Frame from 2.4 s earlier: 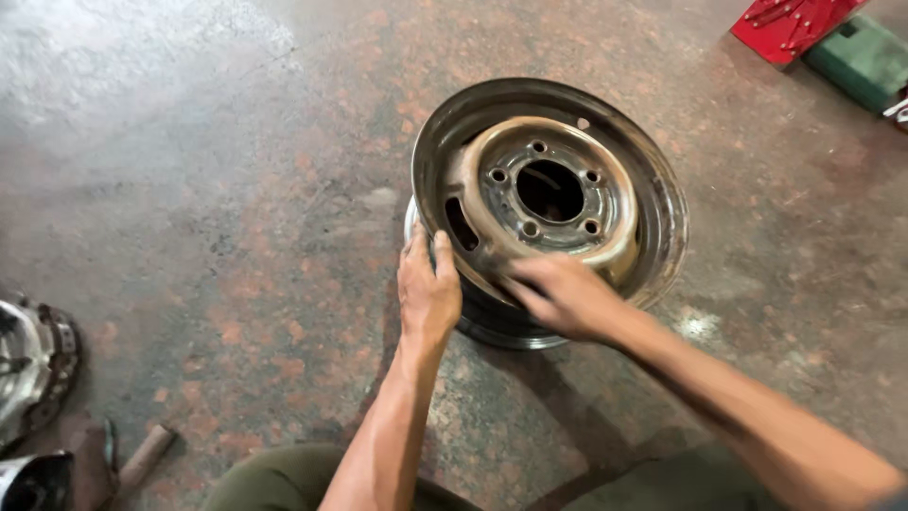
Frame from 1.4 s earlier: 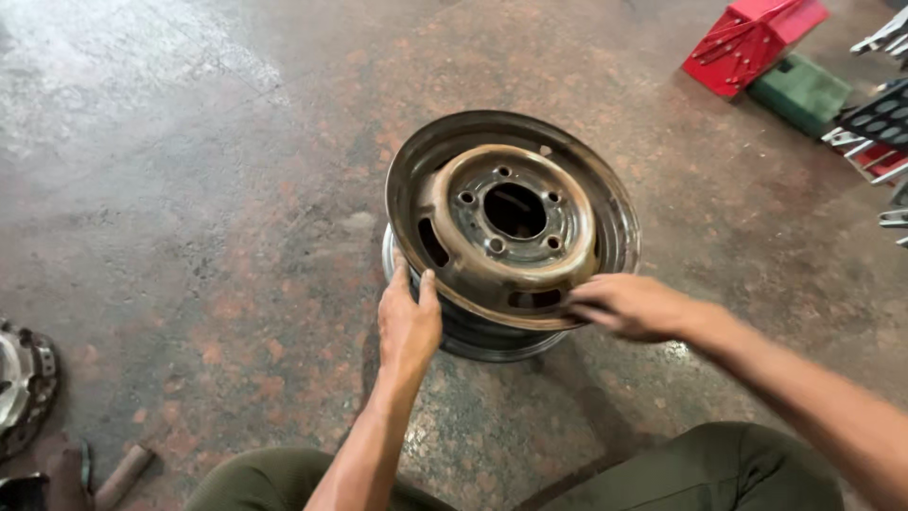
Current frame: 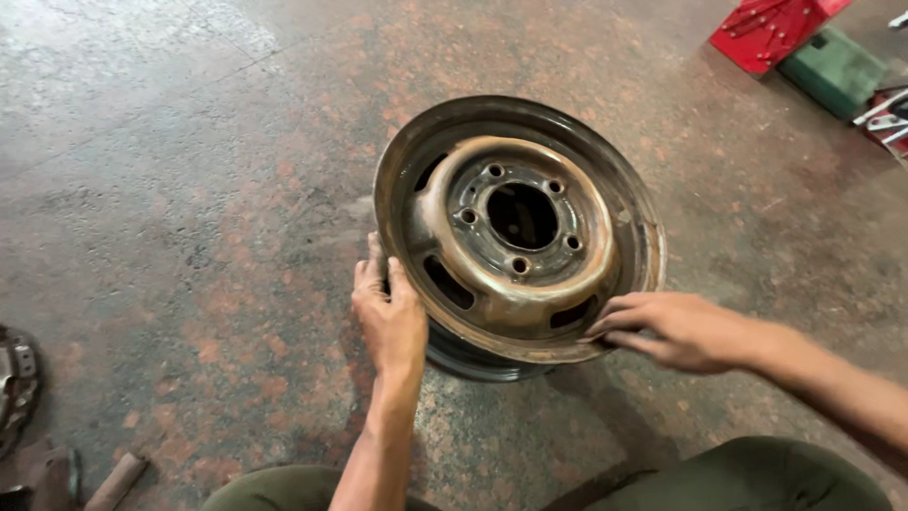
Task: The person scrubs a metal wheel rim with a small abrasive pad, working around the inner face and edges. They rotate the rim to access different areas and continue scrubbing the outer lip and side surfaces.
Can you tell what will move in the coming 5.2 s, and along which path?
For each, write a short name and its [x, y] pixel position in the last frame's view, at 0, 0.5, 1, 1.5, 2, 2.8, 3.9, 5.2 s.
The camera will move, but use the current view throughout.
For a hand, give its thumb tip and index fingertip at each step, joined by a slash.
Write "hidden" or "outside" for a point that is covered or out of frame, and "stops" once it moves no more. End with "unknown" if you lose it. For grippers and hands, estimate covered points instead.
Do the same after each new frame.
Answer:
small brown abrasive pad: [592, 338] [571, 343] [539, 347] [455, 297] [411, 222] [492, 329] [410, 254] [572, 310]
left hand: [395, 259]/[379, 231] [400, 247]/[386, 222] [383, 251]/[371, 223] [384, 244]/[372, 216] [395, 247]/[384, 218] [374, 246]/[365, 219] [384, 249]/[374, 220] [437, 301]/[386, 274]
right hand: [590, 346]/[570, 338] [573, 357]/[557, 347] [534, 360]/[511, 344] [470, 314]/[462, 296] [403, 205]/[409, 219] [502, 345]/[483, 325] [398, 235]/[411, 249] [589, 311]/[571, 296]

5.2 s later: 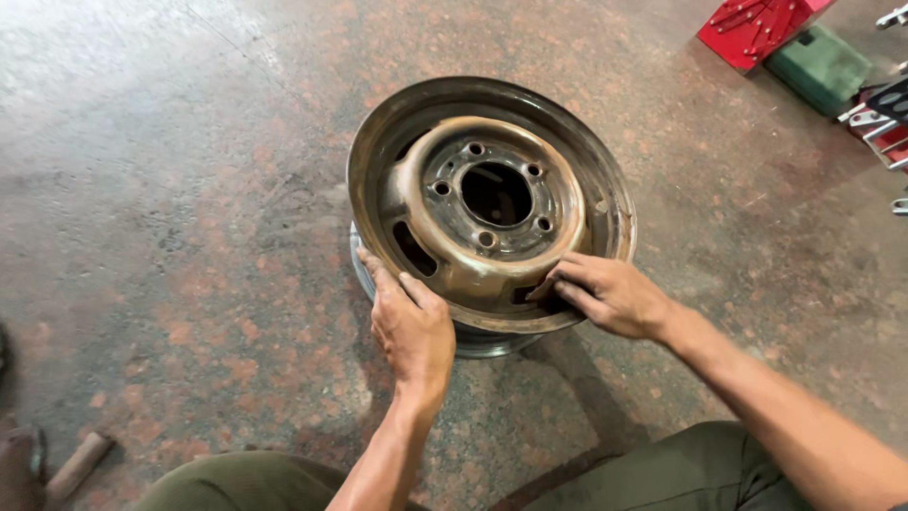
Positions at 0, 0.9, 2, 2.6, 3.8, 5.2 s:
rusty steel wheel rim: [492, 204] [500, 182] [491, 176] [488, 182] [476, 176] [488, 183]
small brown abrasive pad: [543, 290] [596, 273] [605, 236] [619, 221] [597, 239] [597, 262]
left hand: [408, 277]/[359, 250] [405, 240]/[410, 230] [462, 260]/[380, 230] [395, 232]/[346, 205] [386, 225]/[346, 192] [390, 226]/[347, 204]
right hand: [560, 290]/[543, 276] [598, 268]/[589, 265] [623, 249]/[592, 236] [671, 233]/[607, 227] [661, 246]/[605, 232] [613, 296]/[576, 261]

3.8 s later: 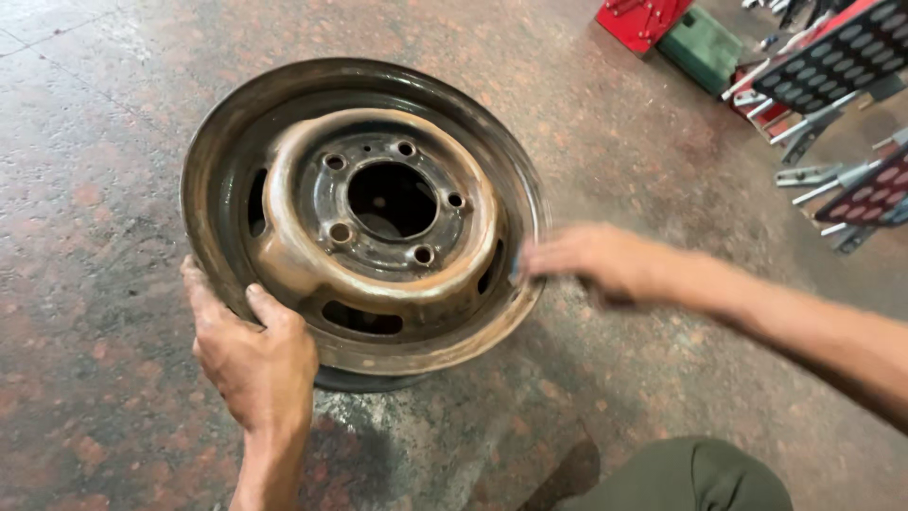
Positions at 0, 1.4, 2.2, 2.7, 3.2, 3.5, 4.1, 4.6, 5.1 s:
rusty steel wheel rim: [369, 213] [384, 222] [374, 217] [367, 223] [368, 212] [377, 204] [366, 203] [361, 198] [393, 210]
small brown abrasive pad: [519, 270] [520, 300] [501, 298] [520, 241] [507, 263] [508, 287] [485, 307] [510, 186] [443, 341]
left hand: [253, 288]/[189, 249] [255, 292]/[194, 265] [469, 363]/[431, 354] [390, 286]/[371, 342] [345, 270]/[325, 310] [333, 266]/[323, 308] [317, 261]/[316, 298] [320, 269]/[318, 293] [354, 281]/[336, 309]
right hand: [586, 273]/[527, 262] [541, 336]/[498, 301] [549, 346]/[501, 294] [566, 253]/[517, 241] [561, 288]/[508, 271] [575, 297]/[514, 290] [559, 309]/[497, 294] [552, 193]/[502, 198] [479, 358]/[447, 325]

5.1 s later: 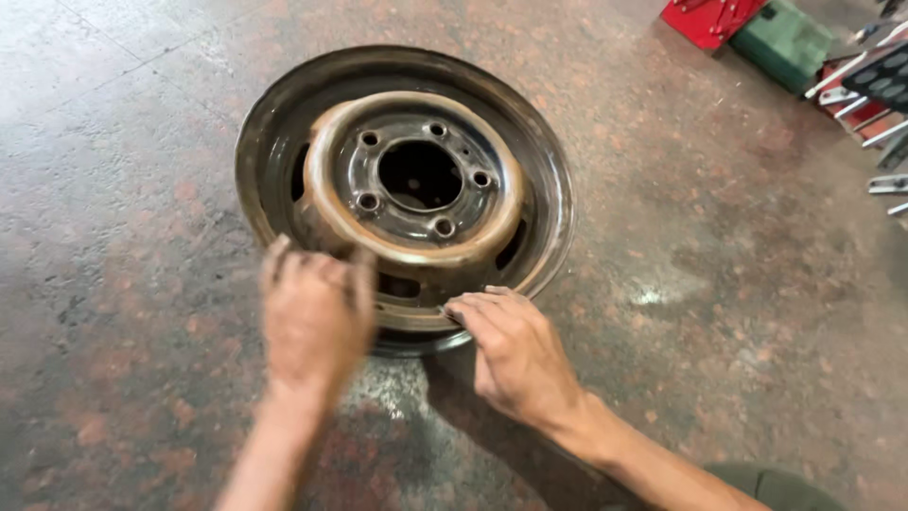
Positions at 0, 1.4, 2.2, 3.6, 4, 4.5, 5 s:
rusty steel wheel rim: [407, 187] [383, 180] [393, 175] [398, 206] [385, 198] [395, 198] [388, 201]
small brown abrasive pad: [451, 312] [525, 231] [501, 272] [515, 303] [528, 269] [505, 309] [540, 234]
left hand: [369, 252]/[354, 280] [345, 252]/[340, 277] [353, 242]/[352, 267] [371, 245]/[348, 293] [363, 238]/[346, 274] [358, 233]/[344, 272] [359, 243]/[349, 278]
right hand: [486, 330]/[455, 297] [558, 237]/[517, 233] [539, 296]/[495, 265] [570, 308]/[509, 274] [554, 319]/[515, 266] [553, 327]/[502, 291] [586, 264]/[538, 229]

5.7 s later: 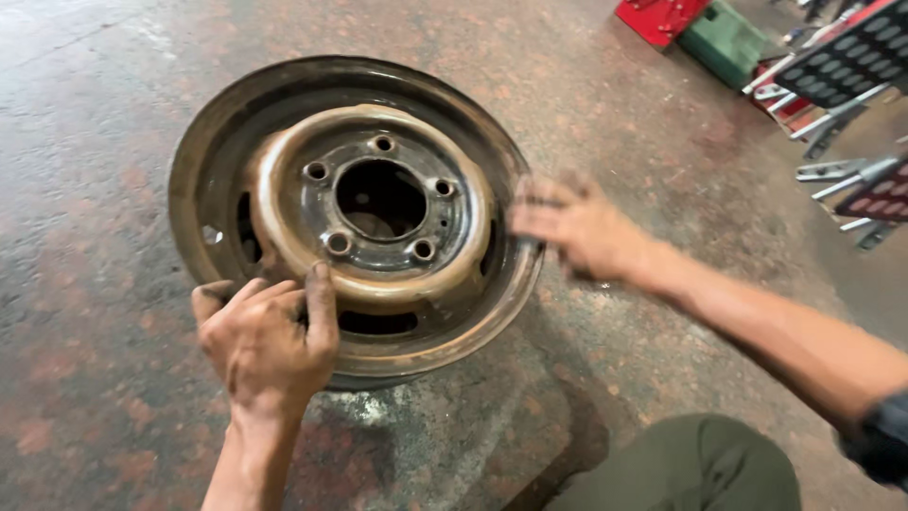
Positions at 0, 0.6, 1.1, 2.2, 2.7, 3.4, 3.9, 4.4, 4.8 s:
rusty steel wheel rim: [360, 213] [356, 208] [371, 206] [363, 205] [363, 209] [384, 202] [371, 210] stops
small brown abrasive pad: [518, 227] [533, 247] [517, 303] [528, 280] [485, 314] [498, 319] [492, 323] [527, 290] [428, 308]
left hand: [326, 272]/[316, 297] [325, 260]/[317, 291] [331, 256]/[326, 293] [338, 261]/[326, 283] [342, 259]/[319, 277] [340, 239]/[325, 256] [297, 248]/[271, 221] [246, 253]/[186, 222] [234, 257]/[187, 226]
right hand: [561, 244]/[503, 229] [578, 258]/[516, 237] [564, 329]/[500, 287] [581, 282]/[526, 263] [542, 330]/[491, 315] [541, 348]/[491, 309] [535, 366]/[470, 304] [520, 313]/[505, 291] [430, 318]/[417, 296]

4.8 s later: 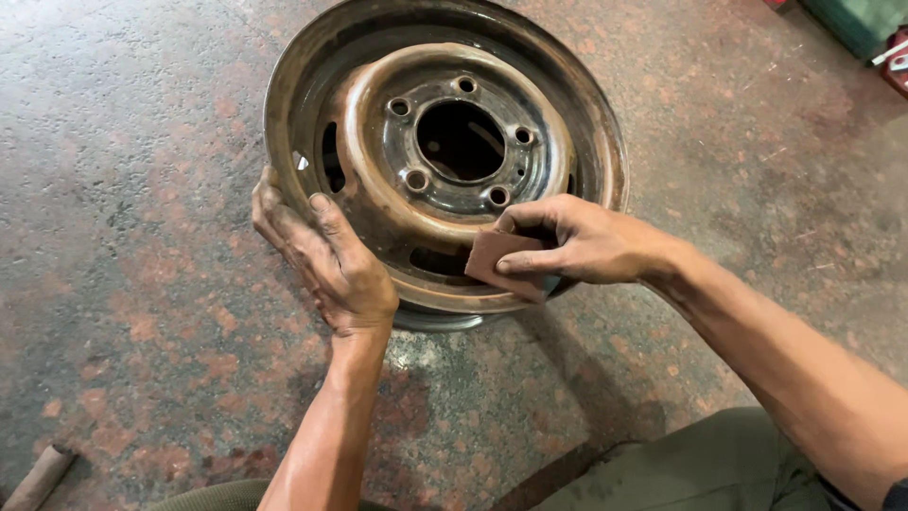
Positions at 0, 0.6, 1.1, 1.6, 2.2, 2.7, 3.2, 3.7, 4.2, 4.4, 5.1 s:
rusty steel wheel rim: [447, 155] [448, 143] [451, 146] [431, 140] [456, 151] [453, 148] [449, 150] [457, 147] [458, 149] [454, 148] [469, 151]
small brown abrasive pad: [504, 264] [498, 268] [446, 270] [609, 212] [622, 180] [564, 278] [579, 231] [525, 241] [519, 237] [444, 242] [439, 232]
left hand: [320, 196]/[275, 164] [315, 200]/[275, 166] [300, 208]/[275, 170] [293, 189]/[244, 162] [547, 260]/[497, 288] [541, 279]/[492, 292] [467, 248]/[442, 269] [446, 244]/[433, 247] [307, 199]/[268, 195] [312, 197]/[270, 199] [327, 205]/[294, 189]
right hand: [506, 274]/[491, 252] [494, 294]/[476, 271] [437, 289]/[437, 264] [600, 228]/[594, 200] [671, 197]/[612, 164] [627, 286]/[570, 267] [580, 258]/[551, 236] [529, 261]/[529, 222] [511, 255]/[526, 224] [441, 249]/[464, 224] [427, 245]/[453, 212]

